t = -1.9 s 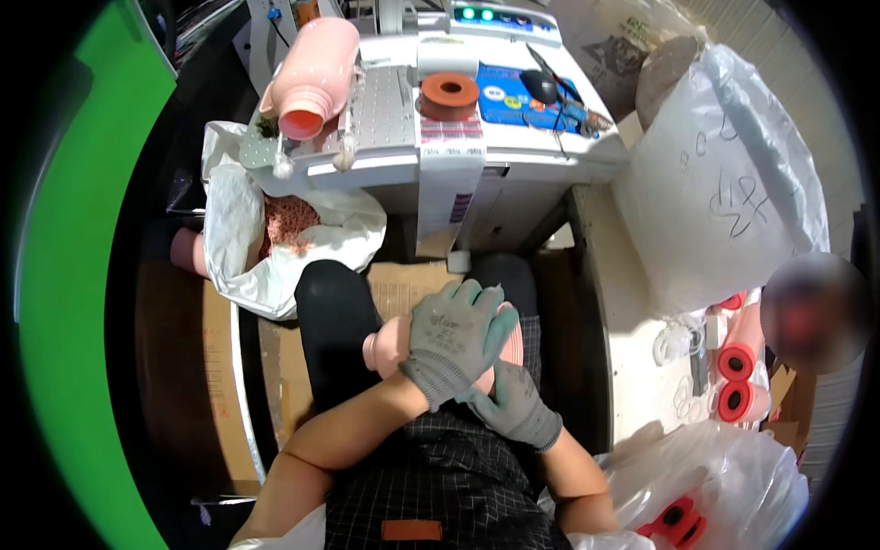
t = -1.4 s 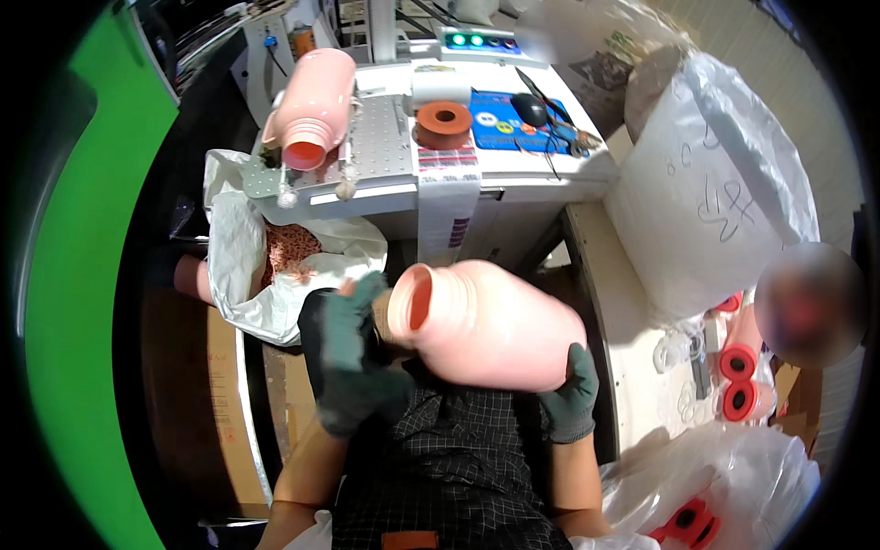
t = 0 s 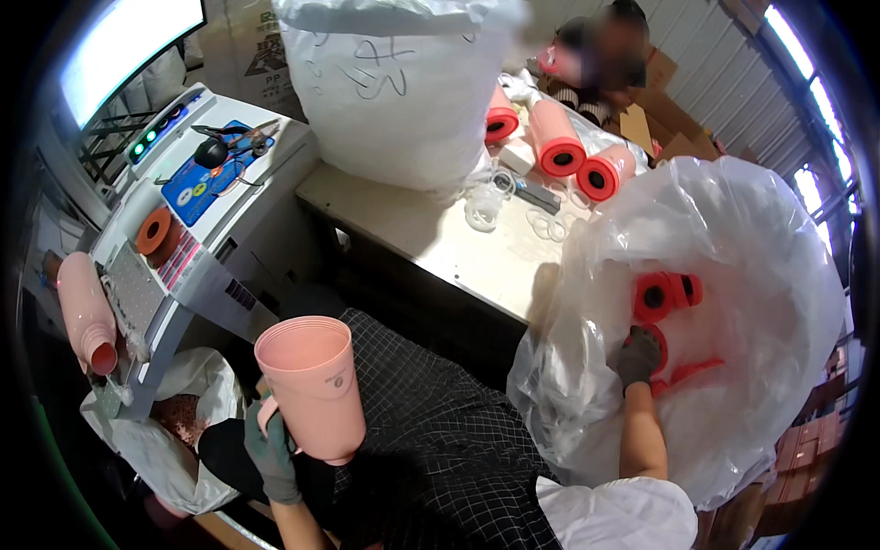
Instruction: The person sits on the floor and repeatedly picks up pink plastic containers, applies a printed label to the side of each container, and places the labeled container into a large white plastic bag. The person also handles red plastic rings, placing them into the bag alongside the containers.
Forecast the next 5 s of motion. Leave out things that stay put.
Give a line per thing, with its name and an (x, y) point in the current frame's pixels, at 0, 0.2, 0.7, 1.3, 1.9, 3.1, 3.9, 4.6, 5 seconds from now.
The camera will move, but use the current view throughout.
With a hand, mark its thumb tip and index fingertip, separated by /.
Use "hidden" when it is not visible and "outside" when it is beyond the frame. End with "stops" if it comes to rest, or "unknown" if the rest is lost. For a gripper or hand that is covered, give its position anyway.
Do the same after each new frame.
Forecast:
pink plastic jug shell: (314, 389) (307, 404) (295, 424) (336, 414) (276, 443) (260, 484) (529, 167) hidden hidden
red round base cap: hidden (635, 272) (372, 344) (382, 324) (277, 392) (268, 429) (524, 207) hidden hidden
left hand: (271, 419)/(275, 409) (274, 431)/(274, 414) (266, 453)/(263, 441) (301, 447)/(296, 430) (318, 455)/(304, 435) (365, 468)/(331, 456) (271, 475)/(249, 476) (183, 509)/(174, 509) (216, 509)/(203, 510)
right hand: (626, 344)/(632, 330) (622, 301)/(624, 280) (380, 333)/(381, 313) (375, 353)/(381, 320) (361, 410)/(323, 374) (350, 398)/(331, 370) (491, 180)/(489, 184) (287, 409)/(282, 408) (281, 416)/(280, 418)

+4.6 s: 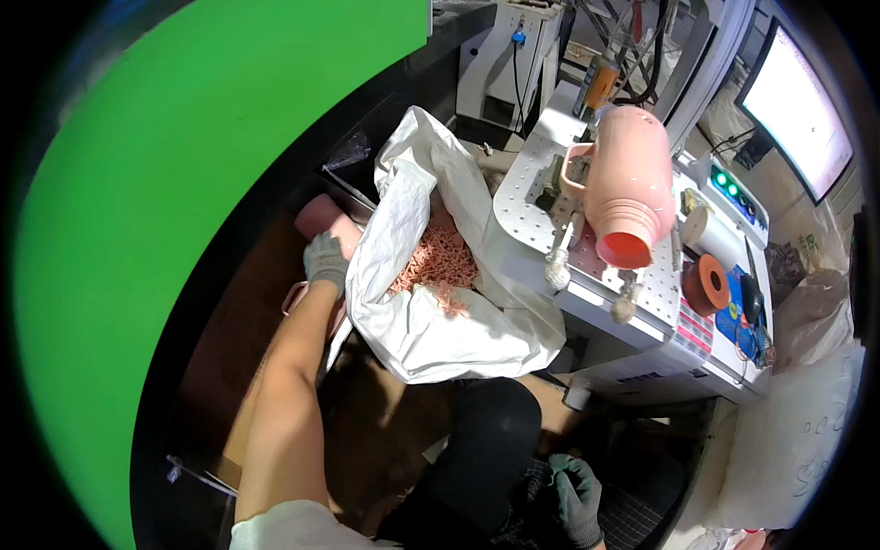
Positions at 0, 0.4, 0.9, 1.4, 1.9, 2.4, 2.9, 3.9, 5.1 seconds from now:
pink plastic jug shell: (327, 224) (327, 224) (274, 269) (289, 271) (651, 541) outside outside outside (592, 549)
pink cross-shaped plastic sprue: hidden hidden hidden hidden hidden (572, 538) (574, 511) (576, 434) hidden
left hand: (335, 256)/(330, 240) (343, 299)/(336, 278) (304, 301)/(281, 293) (285, 284)/(286, 276) outside/(509, 538) outside/(617, 530) outside/(620, 548) outside (546, 536)/(571, 469)
right hand: (559, 474)/(552, 462) (545, 462)/(540, 461) (547, 466)/(542, 460) (552, 473)/(547, 467) (532, 521)/(573, 445) outside/(539, 543) outside (587, 445)/(628, 393) outside

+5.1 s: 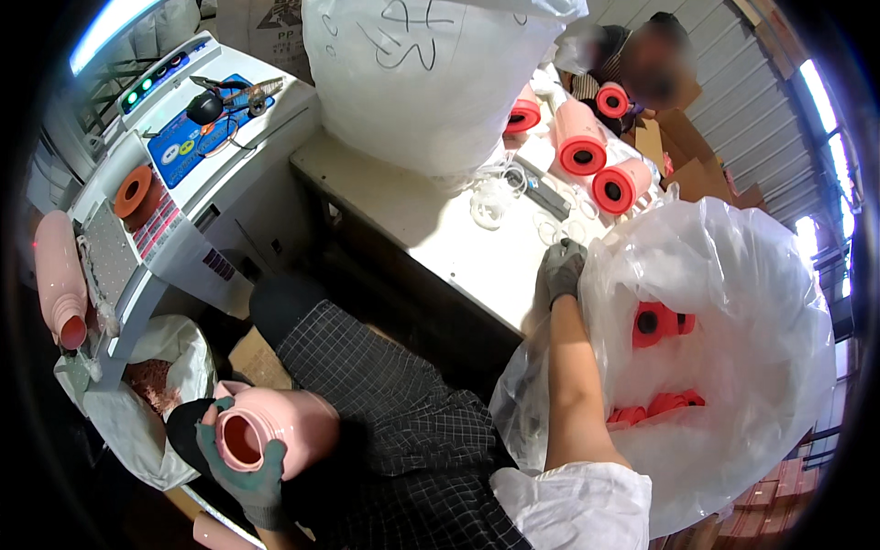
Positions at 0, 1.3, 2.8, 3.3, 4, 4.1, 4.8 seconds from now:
pink plastic jug shell: (279, 430) (254, 425) (307, 434) (302, 430) (302, 430) (302, 430) (322, 420)
small printed label: hidden hidden hidden hidden hidden (210, 276) (326, 422)
left hand: (276, 447)/(211, 407) (308, 448)/(274, 443) (273, 417)/(254, 398) (223, 291)/(224, 274) (209, 282)/(200, 284) (201, 282)/(193, 285) (335, 408)/(329, 401)
right hand: (557, 247)/(563, 245) (300, 464)/(277, 436) (379, 470)/(363, 464) (265, 284)/(272, 242) (222, 292)/(217, 281) (215, 293)/(208, 280) (400, 417)/(382, 385)

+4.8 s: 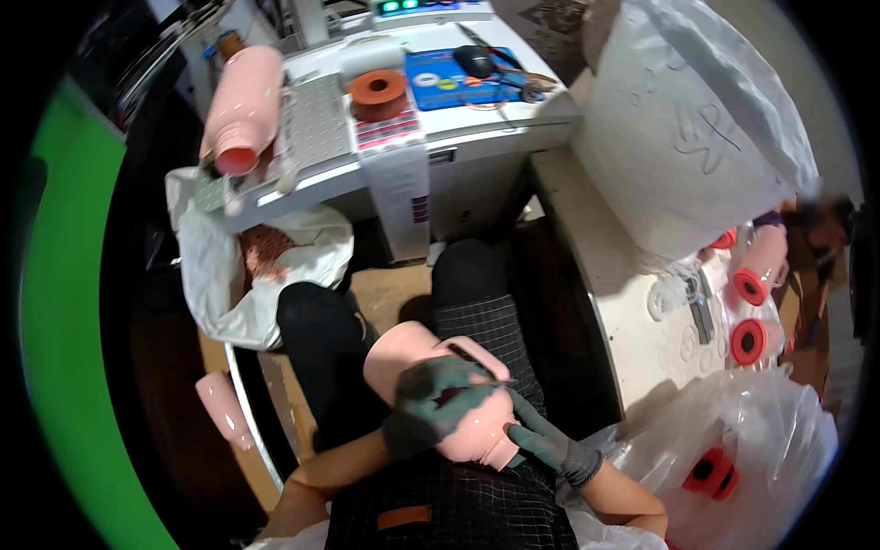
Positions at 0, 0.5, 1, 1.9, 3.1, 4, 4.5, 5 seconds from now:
pink plastic jug shell: (243, 107) (243, 107) (243, 107) (243, 107) (243, 107) (243, 102) (332, 424) (323, 412)
pink plastic jug shell: (443, 392) (396, 376) (381, 395) (387, 365) (375, 364) (455, 143) (255, 113) (258, 102)
small printed label: (448, 396) (350, 367) (350, 378) (324, 345) (308, 347) (434, 70) hidden hidden
left hand: (464, 389)/(466, 381) (337, 368)/(343, 367) (344, 386)/(329, 394) (315, 350)/(304, 322) (307, 346)/(298, 323) (246, 170)/(248, 155) (348, 418)/(329, 407) (326, 396)/(302, 379)
right hand: (503, 426)/(497, 390) (461, 441)/(475, 366) (461, 451)/(462, 385) (439, 428)/(456, 354) (432, 436)/(446, 359) (515, 243)/(560, 186) (275, 182)/(246, 127) (265, 163)/(226, 139)

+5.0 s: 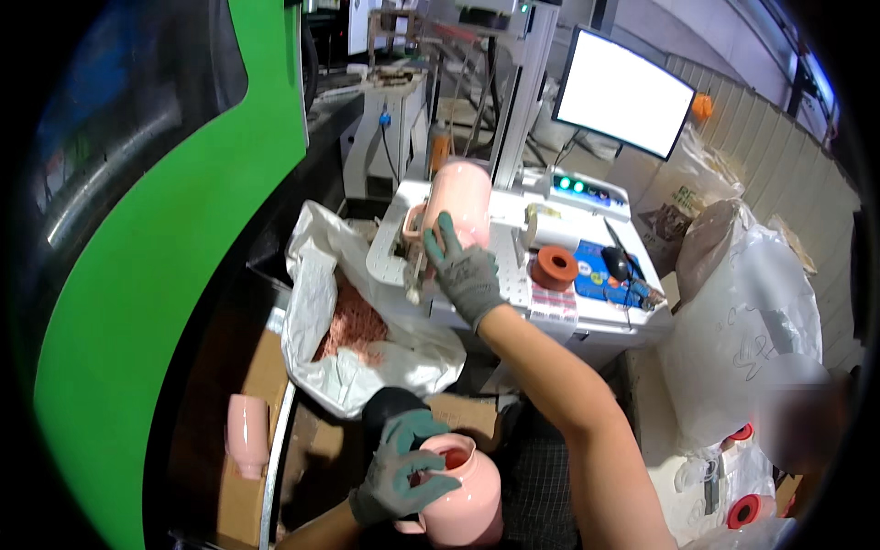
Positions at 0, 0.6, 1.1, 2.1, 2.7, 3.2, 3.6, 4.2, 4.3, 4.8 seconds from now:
pink plastic jug shell: (458, 495) (493, 461) (538, 495) (540, 506) (528, 511) (535, 495) (526, 489) (536, 484) (540, 486) (534, 493)
left hand: (454, 484)/(442, 464) (471, 504)/(473, 496) (510, 455)/(517, 431) (583, 420)/(574, 417) (583, 425)/(577, 413) (475, 443)/(485, 435) (488, 455)/(487, 447) (471, 471)/(483, 460) (478, 474)/(486, 461) (503, 494)/(501, 466)
right hand: (445, 270)/(426, 229) (562, 420)/(547, 399) (579, 470)/(575, 455) (577, 476)/(574, 459) (562, 478)/(559, 473) (579, 501)/(597, 469) unknown

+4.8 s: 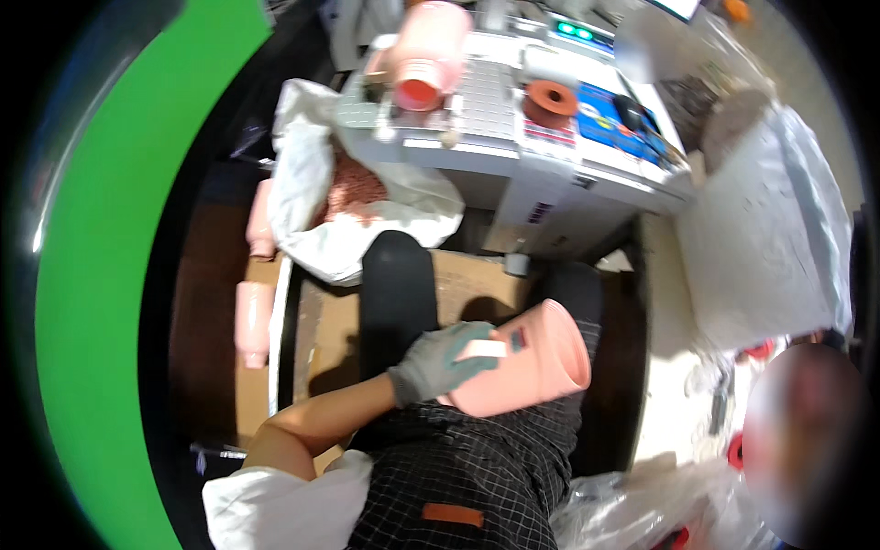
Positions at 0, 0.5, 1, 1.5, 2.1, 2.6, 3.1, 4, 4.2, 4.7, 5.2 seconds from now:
pink plastic jug shell: (518, 364) (485, 385) (491, 372) (527, 377) (768, 427) hidden hidden (780, 368) stops
pink plastic jug shell: (253, 322) (253, 322) (253, 322) (253, 322) (253, 322) (254, 310) (248, 312) (594, 402) (608, 397) (578, 420) (563, 402)
red round base cap: (672, 503) (670, 400) (555, 351) (577, 361) (734, 442) hidden hidden (763, 383) stops
left hand: (490, 363)/(492, 329) (489, 382)/(486, 341) (467, 382)/(470, 347) (486, 411)/(482, 366) (409, 335)/(395, 309) (270, 324)/(243, 330) (245, 326)/(234, 335) (475, 348)/(480, 325) (466, 333)/(463, 325) (602, 415)/(632, 367) (617, 384)/(632, 322)
right hand: (658, 416)/(667, 405) (687, 389)/(701, 373) (540, 408)/(563, 352) (552, 399)/(573, 355) (726, 428)/(732, 423) (626, 321)/(621, 304) (576, 337)/(574, 321) (662, 370)/(643, 381) (655, 357)/(639, 377) (640, 355)/(622, 374) (626, 368)/(603, 382)

